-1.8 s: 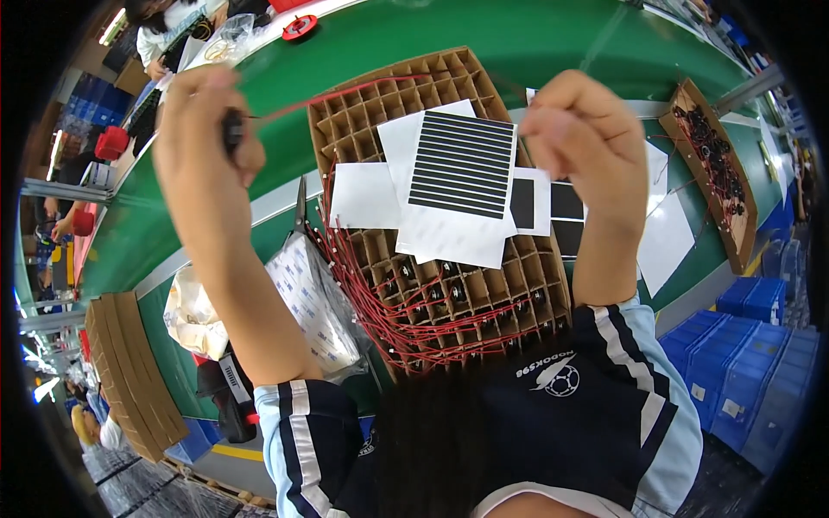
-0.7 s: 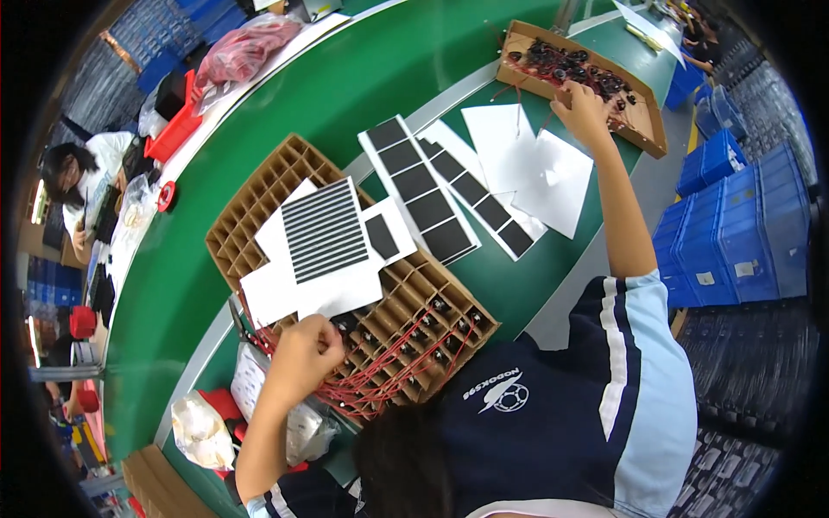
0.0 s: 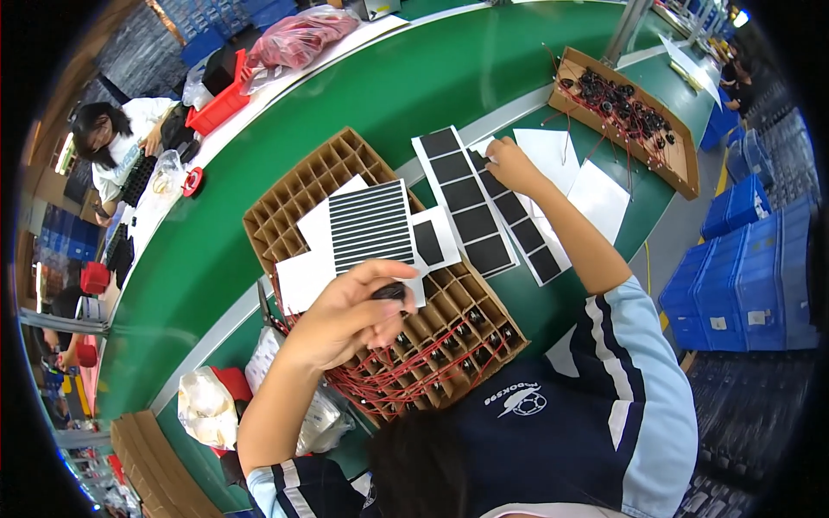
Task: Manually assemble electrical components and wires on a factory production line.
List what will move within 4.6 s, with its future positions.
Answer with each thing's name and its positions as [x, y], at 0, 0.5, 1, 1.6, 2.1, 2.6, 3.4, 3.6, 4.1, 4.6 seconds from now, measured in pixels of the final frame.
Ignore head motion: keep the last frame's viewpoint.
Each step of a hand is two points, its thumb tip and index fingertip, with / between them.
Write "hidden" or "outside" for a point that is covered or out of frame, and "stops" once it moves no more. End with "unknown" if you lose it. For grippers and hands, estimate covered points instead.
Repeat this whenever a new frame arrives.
small round black speaker with red wire: [390, 294] [377, 258] [366, 252] [351, 240] [339, 235] [339, 238] [339, 237] [342, 239] stops
left hand: [396, 309]/[411, 273] [368, 241]/[396, 257] [353, 235]/[384, 243] [336, 227]/[358, 236] [321, 225]/[348, 229] [319, 226]/[347, 233] [321, 227]/[345, 232] [324, 229]/[345, 232] [337, 235]/[352, 235] [329, 236]/[349, 238]
right hand: [490, 164]/[490, 155] [492, 165]/[495, 152] [498, 154]/[502, 152] [362, 237]/[366, 235] [353, 228]/[355, 224] [351, 231]/[352, 228] [353, 233]/[347, 217] [353, 231]/[348, 211] [355, 241]/[351, 231] [360, 234]/[354, 221]

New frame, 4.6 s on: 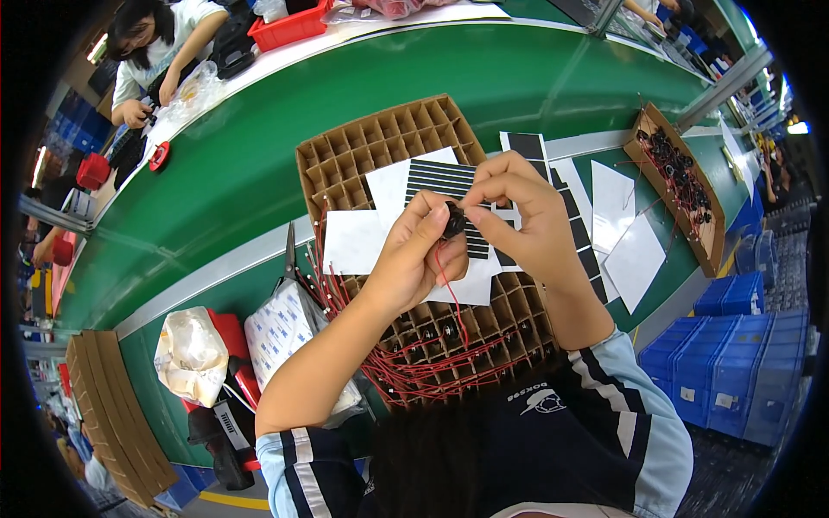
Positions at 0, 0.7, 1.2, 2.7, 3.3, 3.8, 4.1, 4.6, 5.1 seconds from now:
small round black speaker with red wire: [453, 220] [406, 201] [389, 193] hidden hidden hidden hidden hidden [447, 236]
thin black adhesive foam strip: hidden hidden hidden [420, 234] [422, 233] [419, 233] [424, 232] [499, 205] [505, 223]
left hand: [438, 206]/[452, 215] [387, 174]/[413, 210] [375, 175]/[398, 184] [451, 294]/[436, 297] [451, 293]/[434, 299] [451, 292]/[433, 298] [452, 294]/[433, 297] [456, 288]/[435, 297] [466, 260]/[466, 229]
right hand: [475, 217]/[472, 200] [502, 186]/[515, 184] [448, 226]/[439, 210] [412, 239]/[414, 226] [412, 240]/[415, 228] [406, 245]/[418, 232] [414, 239]/[422, 233] [498, 153]/[502, 170] [493, 187]/[501, 199]

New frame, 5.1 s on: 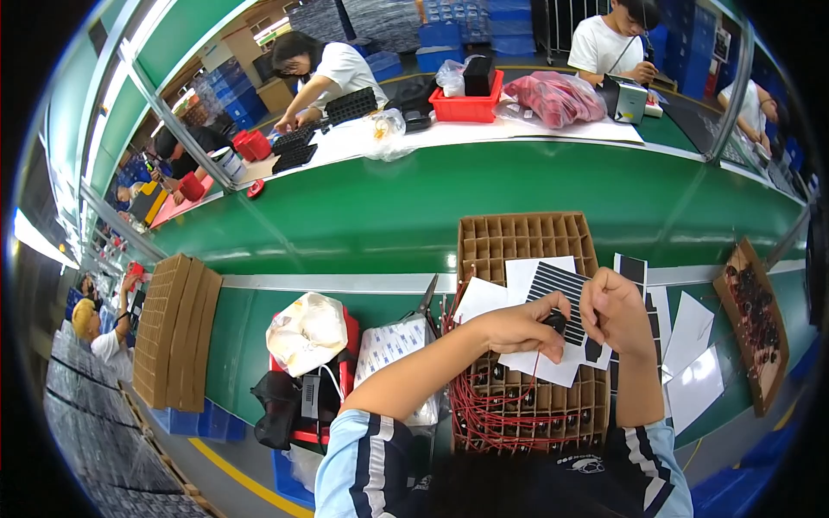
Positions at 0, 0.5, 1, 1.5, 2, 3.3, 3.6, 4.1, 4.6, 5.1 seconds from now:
small round black speaker with red wire: [554, 321] [572, 329] [572, 328] [572, 328] [551, 280] [555, 285] [551, 285] stops
thin black adhesive foam strip: [597, 319] [581, 324] [583, 333] [585, 341] [583, 297] [572, 296] [564, 292] [561, 285] [556, 285] [557, 290]
left hand: [563, 342]/[569, 321] [569, 347]/[584, 326] [569, 338]/[580, 319] [566, 316]/[571, 305] [556, 291]/[549, 256] [561, 300]/[549, 276] [561, 301]/[548, 277] [551, 287]/[543, 276] [546, 278]/[537, 268] [551, 284]/[541, 274]
right hand: [596, 291]/[599, 302] [582, 319]/[587, 294] [574, 365]/[575, 335] [577, 345]/[576, 328] [588, 291]/[583, 266] [568, 286]/[570, 288] [567, 289]/[571, 288] [560, 292]/[568, 274] [561, 293]/[564, 296] [559, 296]/[561, 299]

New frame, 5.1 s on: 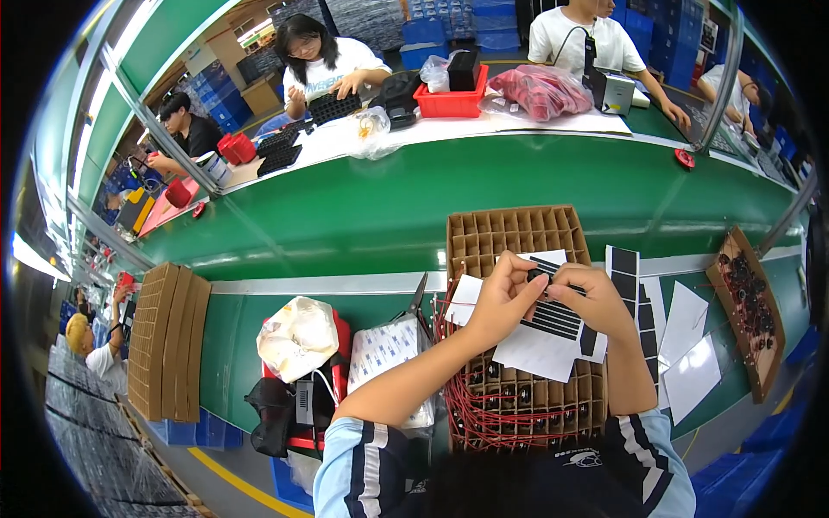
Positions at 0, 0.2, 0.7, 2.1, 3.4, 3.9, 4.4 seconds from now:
left hand: [542, 279]/[532, 269] [539, 276]/[531, 270] [538, 271]/[527, 266] [539, 271]/[523, 265] [526, 260]/[524, 271] stops

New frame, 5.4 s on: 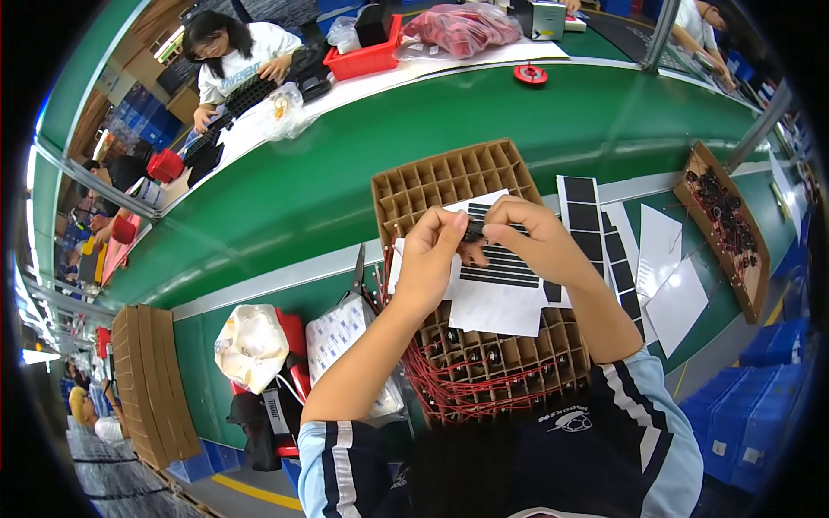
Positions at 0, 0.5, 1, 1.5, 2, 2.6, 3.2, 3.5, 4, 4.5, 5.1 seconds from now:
small round black speaker with red wire: [471, 232] [469, 223] [467, 226] [469, 228] [471, 229] [471, 231] [471, 244] [474, 245] [473, 241] [470, 243] [462, 256]
left hand: [460, 217]/[466, 226] [479, 229]/[472, 218] [467, 221]/[460, 219] [468, 223]/[467, 219] [472, 226]/[463, 222] [468, 226]/[465, 225] [452, 219]/[459, 214] [450, 219]/[457, 203] [450, 221]/[461, 196] [478, 235]/[482, 210] [489, 265]/[471, 219]
right hand: [488, 233]/[495, 239] [493, 235]/[498, 236] [489, 230]/[497, 233] [491, 237]/[500, 243] [493, 236]/[500, 240] [489, 243]/[503, 245] [472, 273]/[477, 209] [470, 272]/[467, 221] [471, 268]/[471, 216] [474, 270]/[466, 226] [490, 265]/[456, 236]

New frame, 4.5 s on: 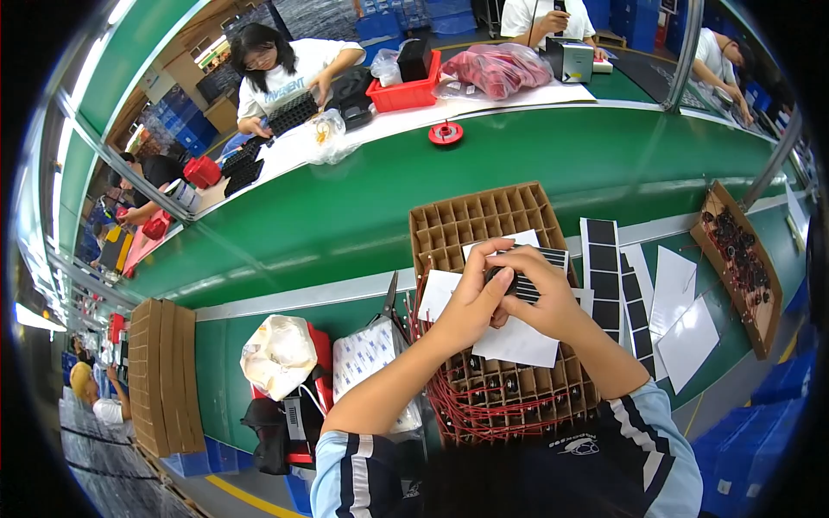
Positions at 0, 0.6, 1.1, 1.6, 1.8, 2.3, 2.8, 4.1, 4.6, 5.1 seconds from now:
small round black speaker with red wire: [499, 276] [491, 287] [501, 291] [498, 292] [496, 284] [488, 278] [455, 251] [499, 269] [485, 273] [592, 354]
left hand: [506, 268]/[511, 247] [514, 297]/[500, 254] [525, 297]/[506, 252] [512, 279]/[509, 253] [524, 299]/[501, 238] [507, 292]/[495, 262] [477, 244]/[472, 244] [495, 246]/[506, 257] [488, 242]/[493, 273] [492, 257]/[498, 266]
right hand: [501, 300]/[496, 260] [515, 297]/[486, 268] [508, 272]/[492, 275] [507, 270]/[493, 275] [513, 258]/[495, 255] [512, 280]/[496, 246] [541, 251]/[532, 264] [547, 262]/[532, 230] [539, 292]/[524, 273] [632, 314]/[626, 328]

